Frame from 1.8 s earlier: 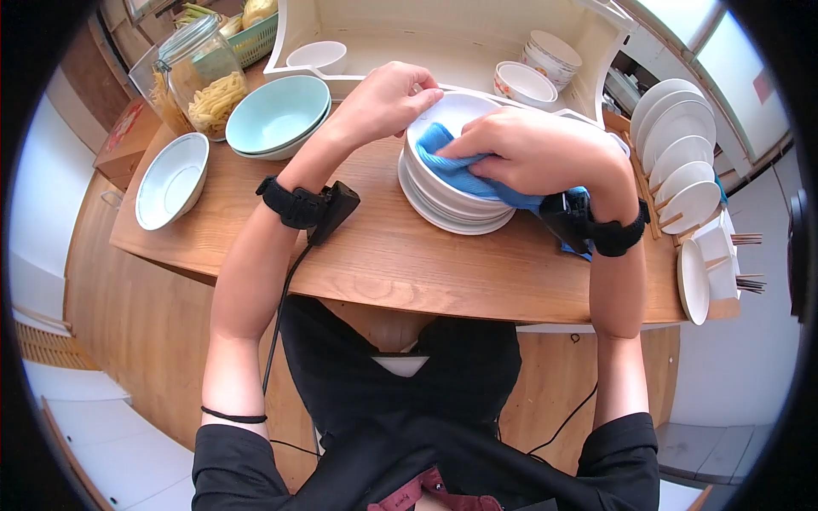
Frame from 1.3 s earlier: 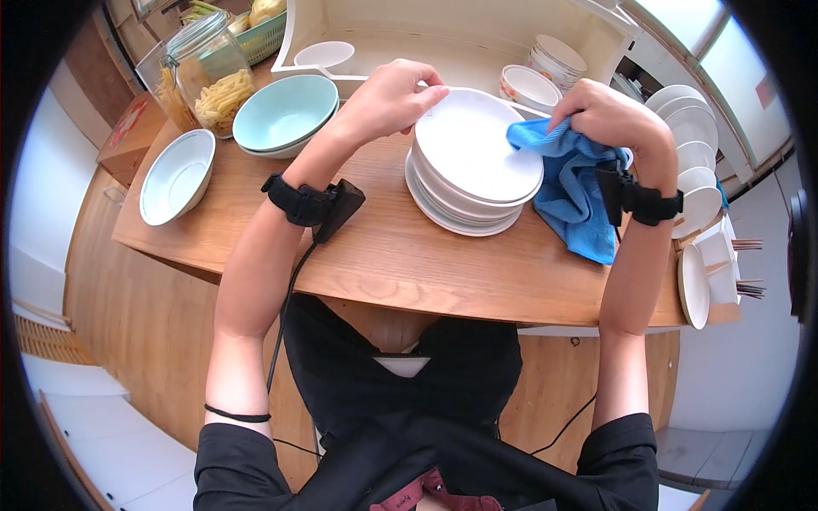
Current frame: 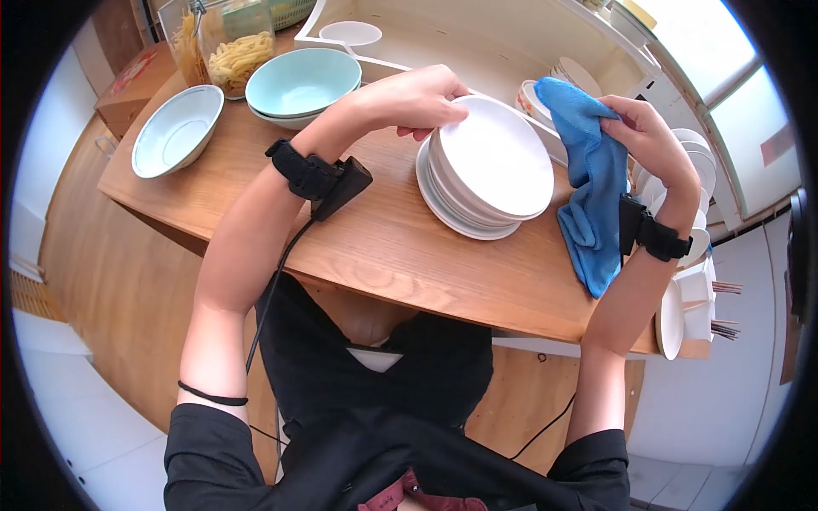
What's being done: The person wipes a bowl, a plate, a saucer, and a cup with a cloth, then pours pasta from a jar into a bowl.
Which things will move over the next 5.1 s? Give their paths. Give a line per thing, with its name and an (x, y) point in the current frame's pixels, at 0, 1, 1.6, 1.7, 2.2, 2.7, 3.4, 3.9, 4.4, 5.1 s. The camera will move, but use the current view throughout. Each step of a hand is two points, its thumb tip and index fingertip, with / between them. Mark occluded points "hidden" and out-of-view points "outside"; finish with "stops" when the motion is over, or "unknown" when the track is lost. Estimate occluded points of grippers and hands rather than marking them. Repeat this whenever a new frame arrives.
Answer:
blue cloth: (592, 185) (581, 185) (580, 166) (578, 158) (577, 174) (578, 184) (578, 174) (576, 162) (577, 186) (576, 176)
shallow white dish: (496, 156) (517, 102) (539, 54) (540, 40) (517, 87) (503, 128) (513, 100) (527, 65) (505, 127) (506, 100)
left hand: (462, 111)/(462, 114) (484, 51)/(492, 46) (507, 48)/(499, 49) (518, 61)/(506, 61) (475, 81)/(480, 80) (479, 37)/(484, 75) (470, 78)/(477, 81) (499, 47)/(493, 40) (466, 81)/(492, 77) (461, 61)/(477, 64)
right hand: (605, 123)/(592, 113) (564, 109)/(556, 104) (580, 76)/(568, 64) (580, 67)/(568, 53) (565, 83)/(554, 72) (545, 110)/(533, 103) (559, 83)/(545, 72) (570, 68)/(557, 55) (548, 100)/(530, 92) (554, 88)/(539, 80)

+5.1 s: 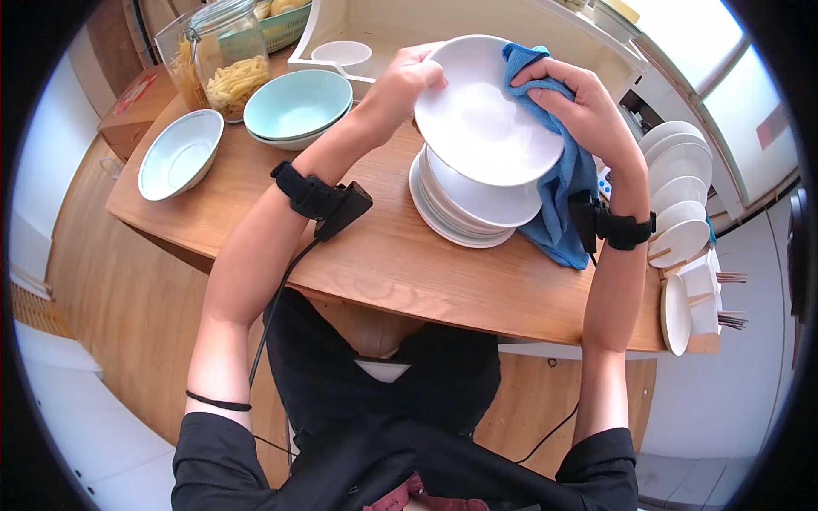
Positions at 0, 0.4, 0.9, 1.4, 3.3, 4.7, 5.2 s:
blue cloth: (562, 179) (599, 159) (643, 164) (644, 173) (689, 259) (636, 304) (590, 290)
shallow white dish: (488, 110) (488, 120) (477, 146) (486, 152) (511, 179) (607, 210) (630, 217)
stack of white plates and dishes: (473, 204) (473, 204) (473, 204) (473, 204) (494, 209) (593, 237) (608, 227)
left hand: (441, 75)/(458, 77) (445, 87)/(456, 92) (456, 108)/(456, 117) (468, 101)/(463, 118) (449, 243)/(445, 164) (555, 245)/(554, 199) (596, 197)/(576, 189)
right hand: (534, 93)/(519, 87) (643, 85)/(633, 72) (728, 117)/(726, 107) (728, 117)/(725, 104) (790, 238)/(788, 221) (638, 302)/(639, 287) (591, 291)/(583, 273)

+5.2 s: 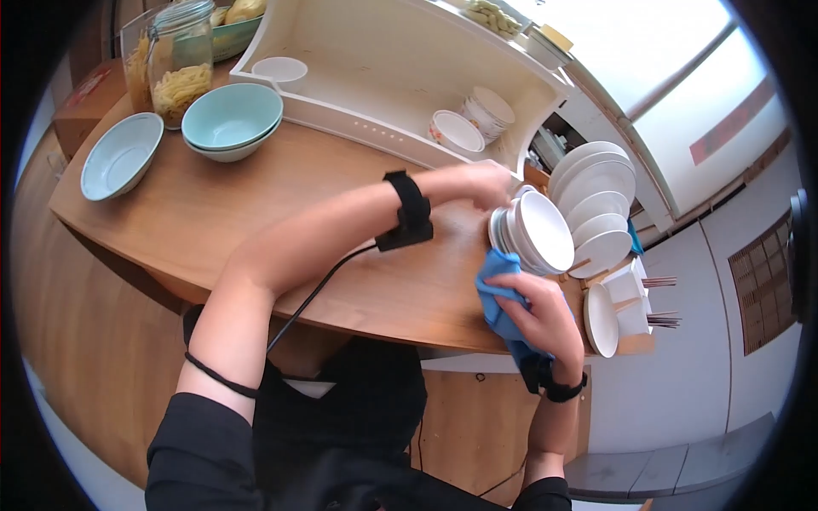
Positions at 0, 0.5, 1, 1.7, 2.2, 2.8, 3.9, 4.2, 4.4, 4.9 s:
blue cloth: (502, 296) (446, 256) (451, 261) (452, 255) (471, 257) (470, 249) (439, 229) stops
small white bowl with blue flowers: (458, 130) (461, 131) (461, 132) (463, 133) (470, 102) (424, 179) (414, 119) (409, 111) (404, 117) (418, 116)
left hand: (510, 212)/(490, 205) (454, 143)/(443, 131) (454, 144)/(442, 141) (460, 127)/(458, 122) (466, 91)/(457, 95) (444, 157)/(441, 167) (436, 131)/(428, 120) (388, 69)/(431, 116) (382, 73)/(421, 116) (425, 118)/(422, 114)
right hand: (503, 297)/(494, 280) (426, 185)/(418, 175) (433, 188)/(425, 180) (432, 185)/(425, 176) (485, 159)/(478, 149) (473, 161)/(452, 161) (456, 128)/(450, 128) (401, 162)/(415, 128) (394, 168)/(406, 138) (417, 148)/(431, 140)

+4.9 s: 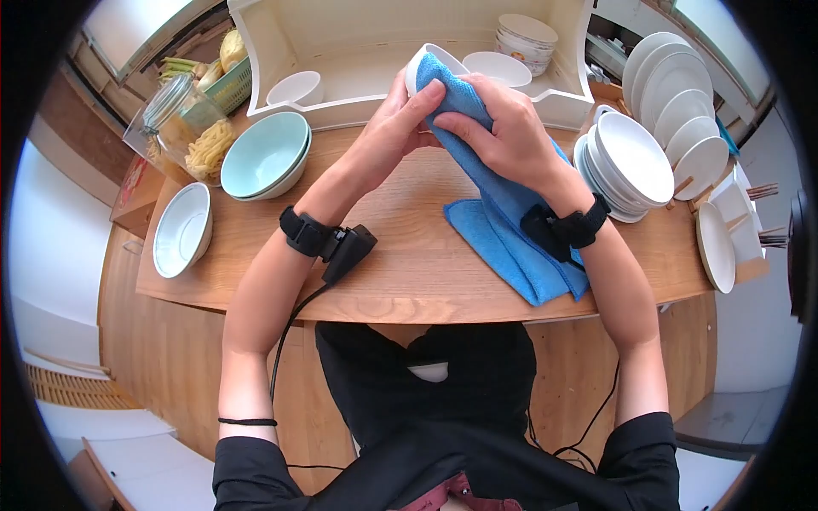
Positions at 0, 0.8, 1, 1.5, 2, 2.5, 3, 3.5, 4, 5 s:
blue cloth: (504, 198) (497, 197) (499, 202) (498, 200) (498, 207) (494, 198) (498, 205) (512, 175) (508, 194) (505, 190)
small white bowl with blue flowers: (436, 77) (424, 79) (413, 81) (426, 69) (422, 84) (429, 72) (415, 83) (432, 100) (455, 140) (460, 95)
left hand: (434, 79)/(442, 72) (393, 58)/(449, 103) (363, 58)/(429, 93) (403, 58)/(450, 83) (367, 54)/(434, 96) (390, 54)/(444, 75) (364, 50)/(433, 76) (391, 54)/(451, 91) (440, 85)/(467, 114) (479, 140)/(453, 47)
right hand: (443, 116)/(456, 99) (437, 130)/(437, 100) (433, 137)/(428, 109) (442, 118)/(450, 96) (435, 135)/(429, 117) (440, 122)/(442, 100) (440, 134)/(422, 109) (489, 68)/(488, 39) (477, 98)/(468, 79) (482, 91)/(464, 77)

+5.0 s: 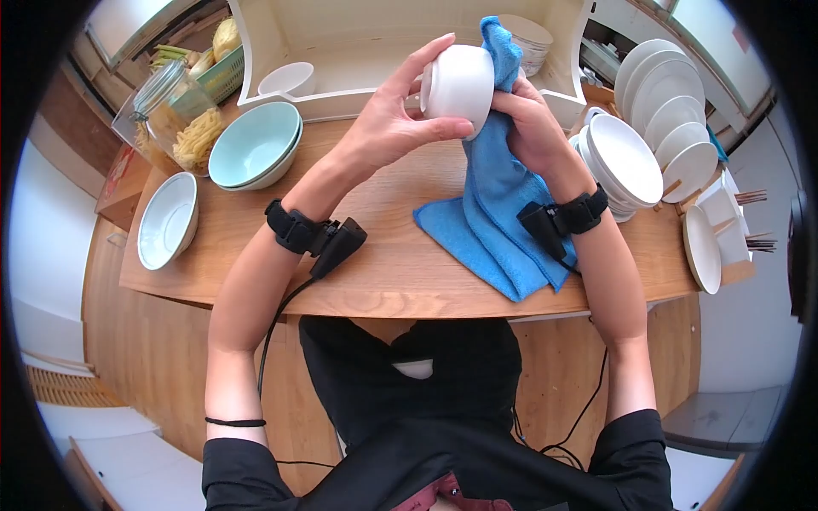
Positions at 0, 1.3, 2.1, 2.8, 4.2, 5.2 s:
small white bowl with blue flowers: (458, 89) (466, 74) (452, 94) (453, 96) (437, 90) (453, 86)
left hand: (476, 134)/(453, 42) (471, 135)/(428, 39) (472, 132)/(433, 58) unknown
right hand: (480, 87)/(462, 72) (519, 48)/(486, 49) (497, 60)/(460, 68) (496, 61)/(464, 70) (484, 61)/(448, 70) (490, 57)/(462, 63)

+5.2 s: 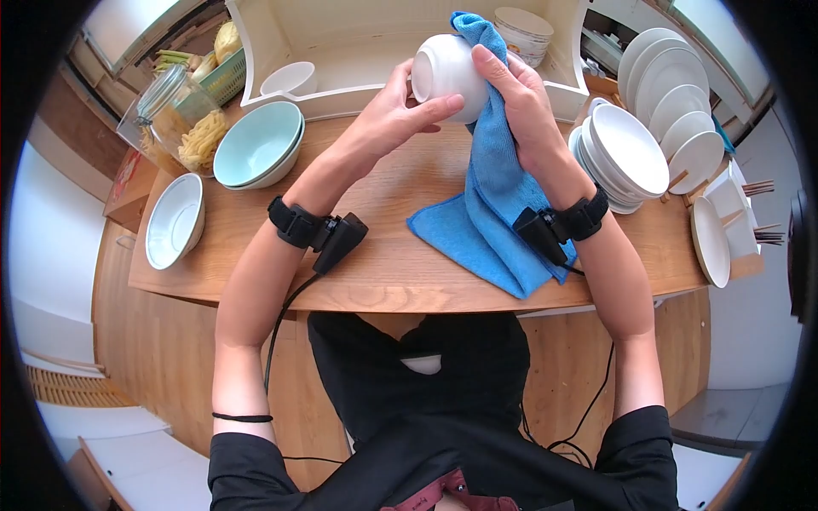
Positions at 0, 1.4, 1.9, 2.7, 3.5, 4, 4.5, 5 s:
small white bowl with blue flowers: (450, 79) (426, 97) (460, 79) (447, 90) (408, 63) (398, 59) (422, 75) (434, 90)
left hand: (459, 98)/(430, 64) (384, 53)/(453, 110) (460, 103)/(435, 82) (459, 101)/(423, 64) (347, 42)/(436, 73) (331, 53)/(435, 65) (358, 52)/(456, 86) (385, 50)/(408, 98)
right hand: (484, 48)/(458, 56) (427, 115)/(427, 99) (491, 48)/(471, 54) (476, 54)/(448, 62) (502, 43)/(488, 55) (502, 46)/(488, 57) (477, 56)/(457, 79) (467, 90)/(460, 91)

